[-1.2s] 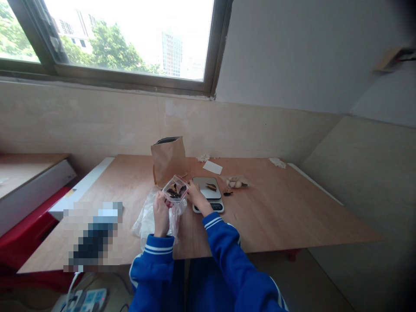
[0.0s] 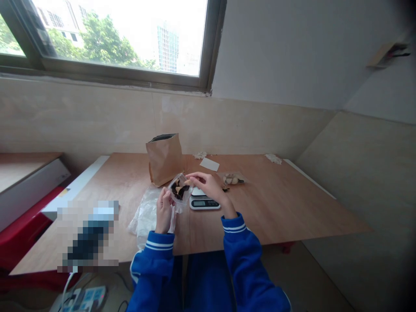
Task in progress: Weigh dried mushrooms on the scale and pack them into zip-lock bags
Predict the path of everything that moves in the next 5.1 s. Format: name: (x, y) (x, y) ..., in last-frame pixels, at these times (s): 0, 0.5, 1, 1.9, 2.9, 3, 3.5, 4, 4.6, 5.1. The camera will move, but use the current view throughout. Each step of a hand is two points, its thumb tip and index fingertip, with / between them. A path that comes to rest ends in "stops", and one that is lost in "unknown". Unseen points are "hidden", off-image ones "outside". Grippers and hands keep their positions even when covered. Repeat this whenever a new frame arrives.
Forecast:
clear zip-lock bag of dried mushrooms: (179, 190) (179, 190) (192, 193) (202, 203) (197, 204) stops
left hand: (171, 190)/(169, 199) (168, 191)/(167, 201) (189, 195)/(191, 203) (188, 195)/(192, 195) (176, 193)/(177, 192) (176, 193)/(178, 192) (179, 193)/(179, 193) (182, 196)/(181, 195) (184, 196)/(184, 194) (186, 195)/(185, 194)
right hand: (190, 179)/(186, 179) (199, 185)/(196, 184) (202, 193)/(195, 193) (221, 191)/(210, 187) (222, 192)/(216, 194) (222, 192)/(217, 194) (211, 192)/(207, 192) (217, 193)/(214, 192) (208, 193)/(204, 194) (210, 193)/(208, 196)

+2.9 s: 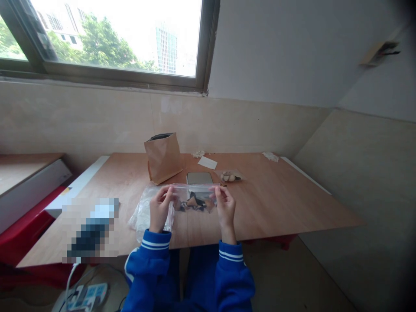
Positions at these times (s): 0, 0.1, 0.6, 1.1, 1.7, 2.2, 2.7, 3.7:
left hand: (173, 189)/(175, 189) (174, 189)/(176, 188) (176, 189)/(177, 189) (180, 192)/(179, 191) (181, 191)/(182, 190) (183, 191)/(183, 190) (186, 192)/(186, 191) (192, 196)/(191, 196)
right hand: (217, 187)/(212, 189) (218, 188)/(213, 189) (207, 188)/(204, 188) (213, 188)/(210, 188) (204, 189)/(201, 189) (206, 189)/(205, 192) (201, 192)/(201, 194) (194, 195)/(194, 196)

